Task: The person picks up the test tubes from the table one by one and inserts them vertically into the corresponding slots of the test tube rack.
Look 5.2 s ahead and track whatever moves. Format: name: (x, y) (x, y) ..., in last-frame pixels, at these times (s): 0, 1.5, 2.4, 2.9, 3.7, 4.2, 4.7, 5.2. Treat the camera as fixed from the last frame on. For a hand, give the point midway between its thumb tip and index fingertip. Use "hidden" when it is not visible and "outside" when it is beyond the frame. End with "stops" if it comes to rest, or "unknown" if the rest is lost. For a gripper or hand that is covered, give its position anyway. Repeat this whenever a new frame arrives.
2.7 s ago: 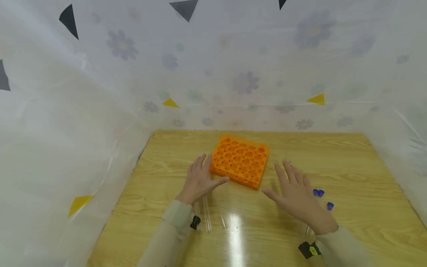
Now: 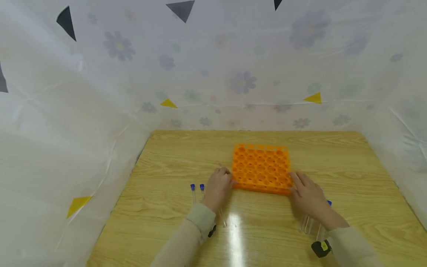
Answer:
clear test tube with blue cap: (322, 226) (322, 226) (323, 225) (324, 225) (325, 209) (314, 189) (306, 177) (301, 180)
left hand: (236, 181) (245, 180) stops
right hand: (292, 181) (299, 187) (330, 204) (330, 205) (325, 193) (317, 177) (311, 172) (305, 176)

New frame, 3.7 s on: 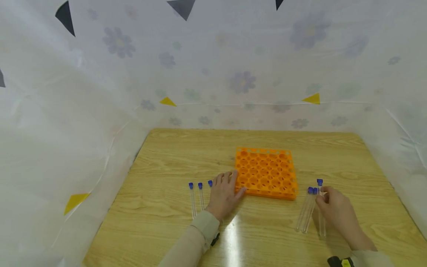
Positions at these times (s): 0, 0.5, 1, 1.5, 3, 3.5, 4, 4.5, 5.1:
clear test tube with blue cap: (322, 208) (312, 189) (304, 176) (299, 180) stops
right hand: (322, 193) (314, 177) (309, 172) (303, 176) (301, 183) (311, 187) (313, 197) (313, 200) (314, 202)

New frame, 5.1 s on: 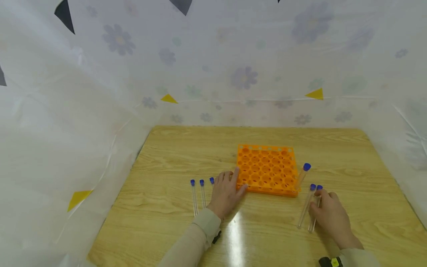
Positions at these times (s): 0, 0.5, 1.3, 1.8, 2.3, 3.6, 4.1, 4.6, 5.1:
clear test tube with blue cap: (316, 210) (317, 211) (321, 209) (320, 196) (315, 180) (302, 170) stops
right hand: (316, 199) (317, 200) (321, 196) (322, 183) (319, 171) (308, 165) (304, 169) (304, 169) (312, 167)

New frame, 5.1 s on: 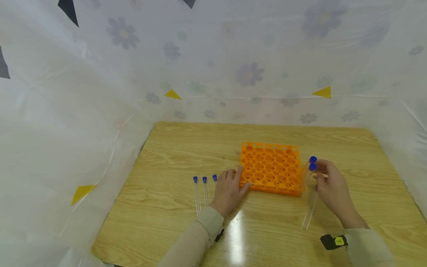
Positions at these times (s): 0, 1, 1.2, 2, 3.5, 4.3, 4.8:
clear test tube with blue cap: (311, 208) (311, 208) (311, 208) (313, 208) (317, 187) (312, 159) (307, 153)
right hand: (318, 167) (320, 192) (317, 195) (316, 197) (317, 178) (318, 153) (312, 149)

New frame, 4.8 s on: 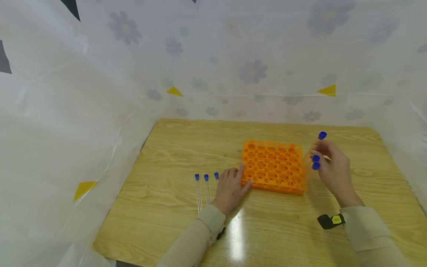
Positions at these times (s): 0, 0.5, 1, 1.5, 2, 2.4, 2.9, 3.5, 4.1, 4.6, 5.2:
clear test tube with blue cap: (308, 170) (308, 170) (308, 170) (308, 170) (308, 170) (308, 170) (308, 170) (308, 170) (308, 170) (308, 170) (301, 160)
right hand: (315, 148) (312, 152) (310, 156) (310, 157) (315, 166) (311, 184) (307, 187) (305, 188) (303, 188) (305, 188) (305, 170)

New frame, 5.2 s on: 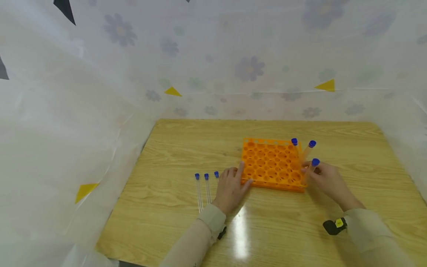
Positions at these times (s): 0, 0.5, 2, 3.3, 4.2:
clear test tube with blue cap: (298, 158) (300, 160) (306, 167) stops
left hand: (249, 171) (250, 171) (250, 171) (249, 171) (232, 164)
right hand: (305, 167) (303, 168) (307, 188) stops

